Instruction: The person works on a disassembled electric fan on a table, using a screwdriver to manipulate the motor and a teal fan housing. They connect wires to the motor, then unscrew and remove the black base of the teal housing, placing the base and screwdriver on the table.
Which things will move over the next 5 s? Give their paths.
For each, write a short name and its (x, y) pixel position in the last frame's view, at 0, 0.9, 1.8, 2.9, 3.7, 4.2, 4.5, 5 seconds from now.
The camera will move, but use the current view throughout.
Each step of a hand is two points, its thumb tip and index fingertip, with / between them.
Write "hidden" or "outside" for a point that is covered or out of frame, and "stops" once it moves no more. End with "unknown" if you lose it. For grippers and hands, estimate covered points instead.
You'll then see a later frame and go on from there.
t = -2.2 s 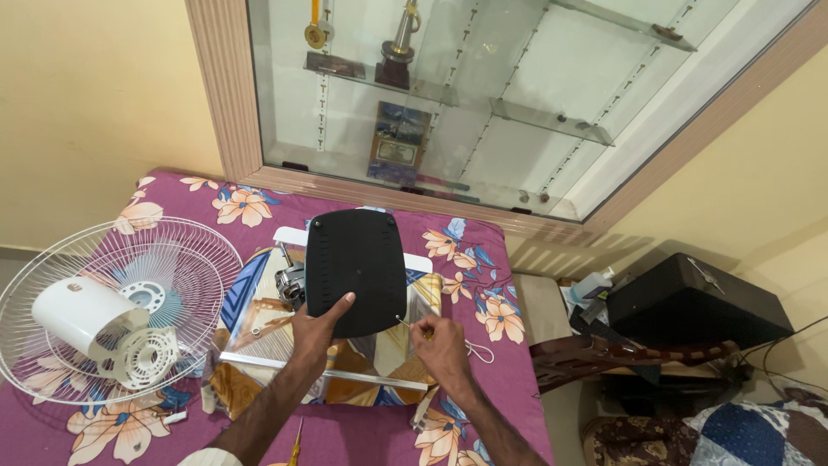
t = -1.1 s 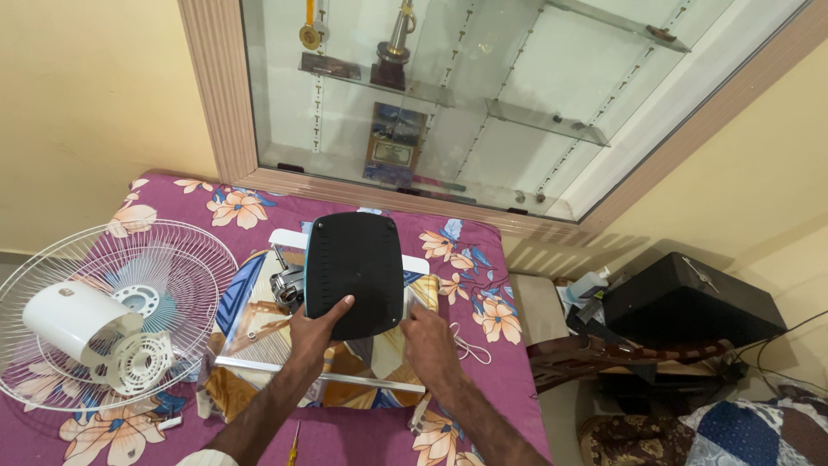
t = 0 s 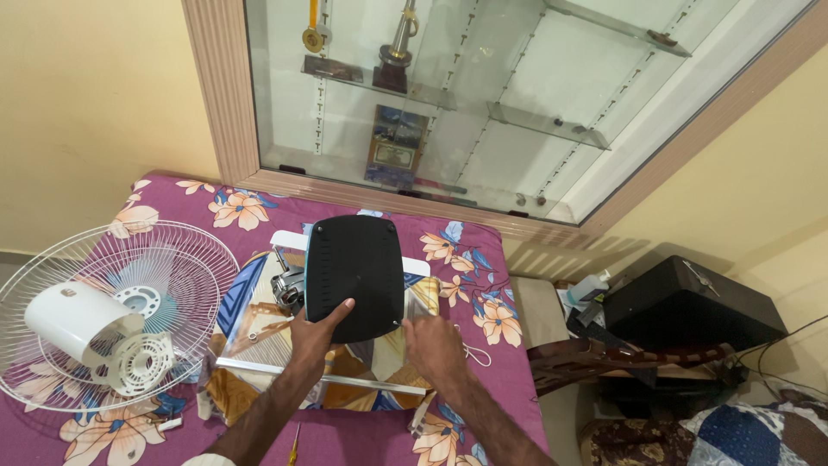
yellow-handled screwdriver: (406, 324) (404, 331) (405, 330) (400, 328) (382, 342) (384, 354) (393, 327) (379, 339)
right hand: (404, 327)/(417, 342) (399, 336)/(407, 335) (410, 339)/(402, 329) (391, 324)/(397, 321) (397, 335)/(394, 326) (398, 343)/(391, 333) (388, 332)/(398, 322) (396, 336)/(390, 329)

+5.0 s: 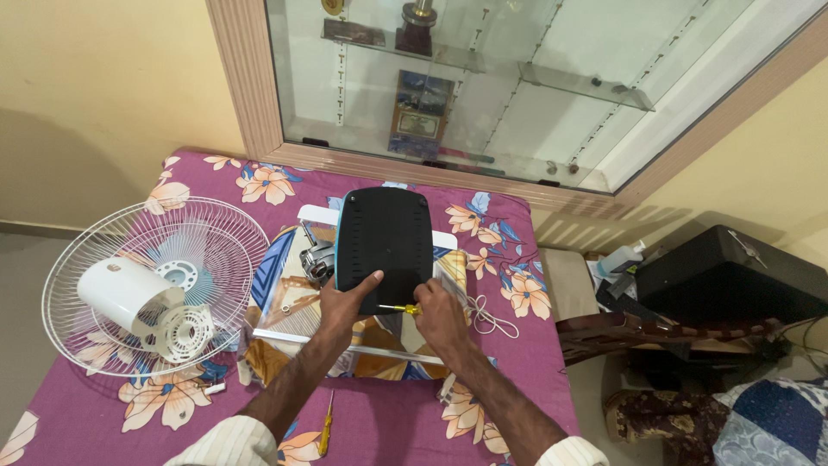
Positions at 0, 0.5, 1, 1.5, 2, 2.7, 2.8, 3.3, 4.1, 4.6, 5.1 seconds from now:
black fan base plate: (384, 249) (385, 247) (386, 250) (386, 250) (386, 249) (385, 250) (385, 251) (386, 253) (383, 256) (382, 260) (379, 264)
yellow-handled screwdriver: (406, 308) (427, 300) (416, 299) (411, 302) (411, 307) (420, 302) (421, 302) (418, 306) (447, 326) (469, 306) (451, 232)
left hand: (379, 278)/(369, 274) (378, 274)/(367, 271) (380, 277)/(370, 272) (379, 278)/(369, 273) (381, 278)/(369, 273) (381, 278)/(370, 272) (381, 279)/(369, 272) (380, 279)/(369, 274) (375, 285)/(364, 278) (373, 288)/(363, 280) (369, 292)/(360, 282)
right hand: (423, 306)/(417, 298) (421, 301)/(427, 296) (418, 304)/(422, 297) (414, 304)/(419, 294) (416, 311)/(420, 296) (419, 307)/(423, 296) (419, 305)/(421, 295) (418, 309)/(419, 299) (443, 331)/(443, 325) (458, 307)/(461, 308) (431, 237)/(438, 228)

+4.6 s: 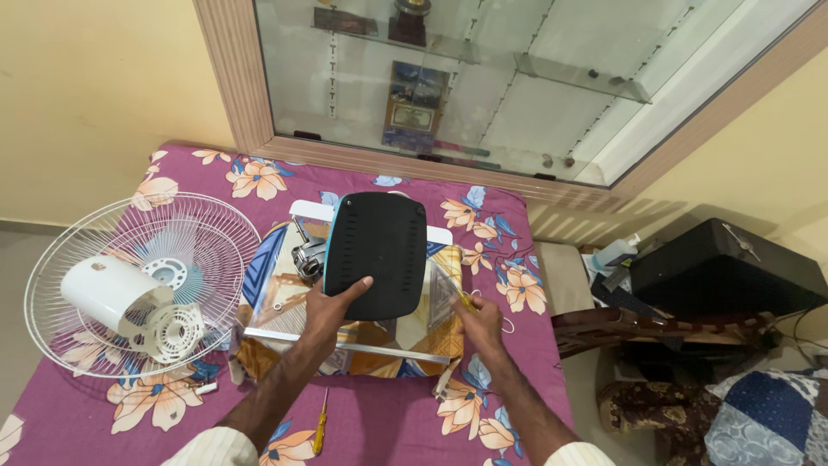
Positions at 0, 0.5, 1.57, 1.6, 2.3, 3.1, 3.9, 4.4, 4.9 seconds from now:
black fan base plate: (376, 255) (373, 259) (375, 265) (375, 265) (385, 283) stops
teal fan housing: (330, 243) (326, 245) (331, 246) (330, 246) (362, 233) stops
yellow-handled screwdriver: (464, 299) (446, 225) (419, 229) (420, 228) (415, 243) (427, 240) (430, 239) (426, 241) (424, 242)
right hand: (453, 301)/(457, 302) (426, 231)/(433, 222) (416, 231)/(420, 216) (416, 227)/(422, 212) (417, 248)/(421, 229) (417, 237)/(422, 237) (415, 238)/(424, 242) (418, 245)/(421, 234) (418, 250)/(424, 237)

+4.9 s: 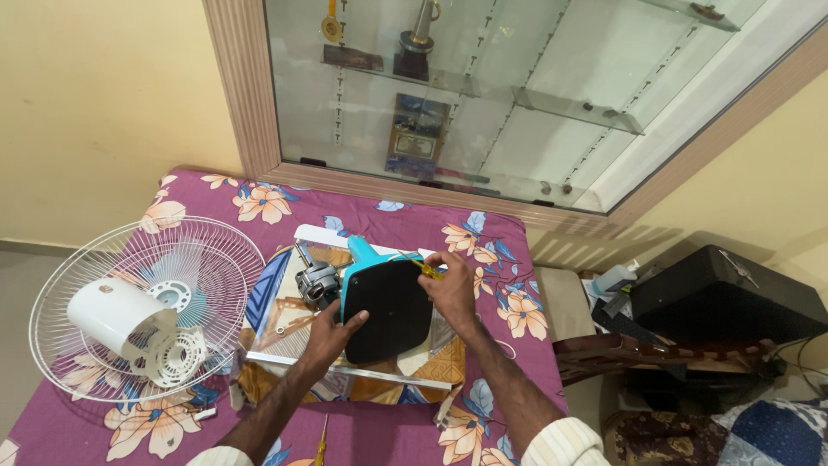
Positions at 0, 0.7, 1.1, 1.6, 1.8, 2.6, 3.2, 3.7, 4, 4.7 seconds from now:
yellow-handled screwdriver: (427, 269) (440, 256) (425, 264) (452, 291) (457, 328) (462, 340) (417, 276) (385, 277) stops
left hand: (365, 315)/(358, 303) (367, 315)/(358, 303) (368, 314)/(359, 301) (369, 315)/(358, 303) (371, 316)/(361, 305) (373, 319)/(363, 309) (370, 298)/(359, 276) stops
right hand: (422, 277)/(427, 264) (427, 264)/(432, 269) (422, 272)/(432, 272) (443, 297)/(442, 294) (449, 335)/(449, 336) (455, 345)/(455, 344) (408, 278)/(402, 284) (363, 281)/(378, 275) (373, 285)/(372, 275) (371, 280)/(377, 271)

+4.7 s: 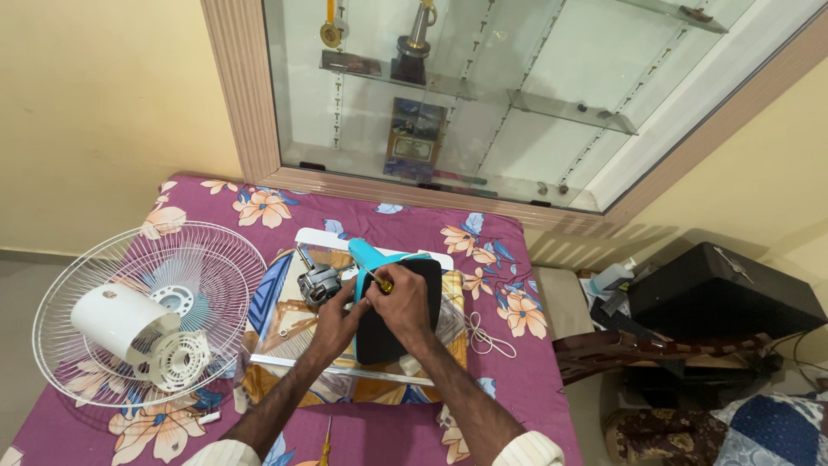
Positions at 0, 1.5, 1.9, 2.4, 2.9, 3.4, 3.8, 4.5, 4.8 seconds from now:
teal fan housing: (370, 258) (382, 265) (368, 263) (363, 261) (370, 258) (380, 264) (386, 264) (381, 263) (376, 257)
yellow-handled screwdriver: (383, 285) (455, 359) (463, 360) (439, 360) (436, 360) (451, 342) (451, 349) (450, 356) (443, 341)
left hand: (368, 299)/(359, 272) (366, 307)/(353, 282) (362, 306)/(351, 280) (363, 309)/(352, 282) (365, 308)/(355, 284) (364, 308)/(356, 289) (367, 308)/(357, 291) (368, 360)/(344, 352) (350, 338)/(337, 330)
right hand: (370, 281)/(376, 272) (442, 363)/(445, 358) (450, 361)/(452, 348) (429, 364)/(437, 354) (430, 366)/(434, 356) (444, 343)/(443, 340) (437, 353)/(441, 349) (437, 354)/(437, 350) (428, 344)/(429, 341)

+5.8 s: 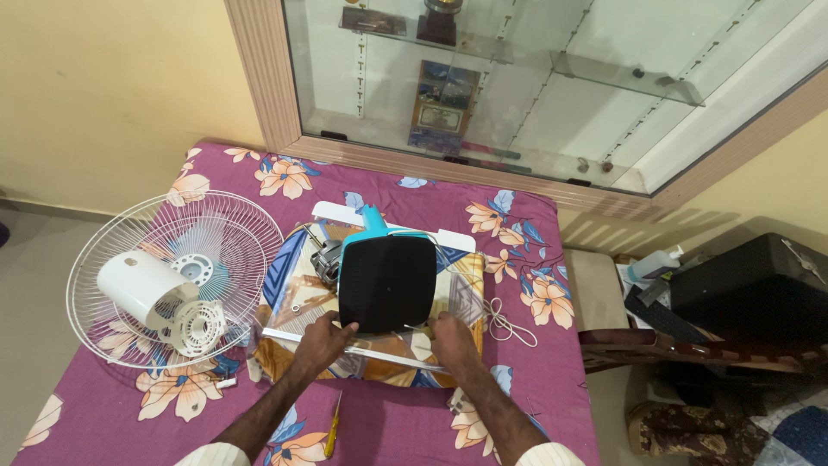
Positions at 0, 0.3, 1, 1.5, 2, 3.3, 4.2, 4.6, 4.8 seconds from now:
black fan base plate: (387, 283) (387, 284) (385, 276) (498, 275) stops
teal fan housing: (375, 225) (376, 225) (371, 221) (409, 215) stops
yellow-handled screwdriver: (424, 326) (419, 327) (436, 336) (448, 333) (454, 329) (345, 306) (316, 306) (325, 312) (318, 309)
left hand: (357, 326)/(341, 321) (356, 332)/(340, 328) (374, 348)/(365, 331) (366, 341)/(374, 323) (356, 329)/(360, 319) (280, 314)/(284, 319) (296, 307)/(299, 303) (301, 309)/(301, 303) (303, 310)/(302, 309)
right hand: (439, 336)/(432, 326) (429, 336)/(429, 327) (430, 337)/(429, 330) (436, 331)/(439, 323) (440, 328)/(440, 324) (327, 314)/(329, 311) (318, 312)/(306, 290) (313, 318)/(318, 308) (315, 316)/(315, 305)

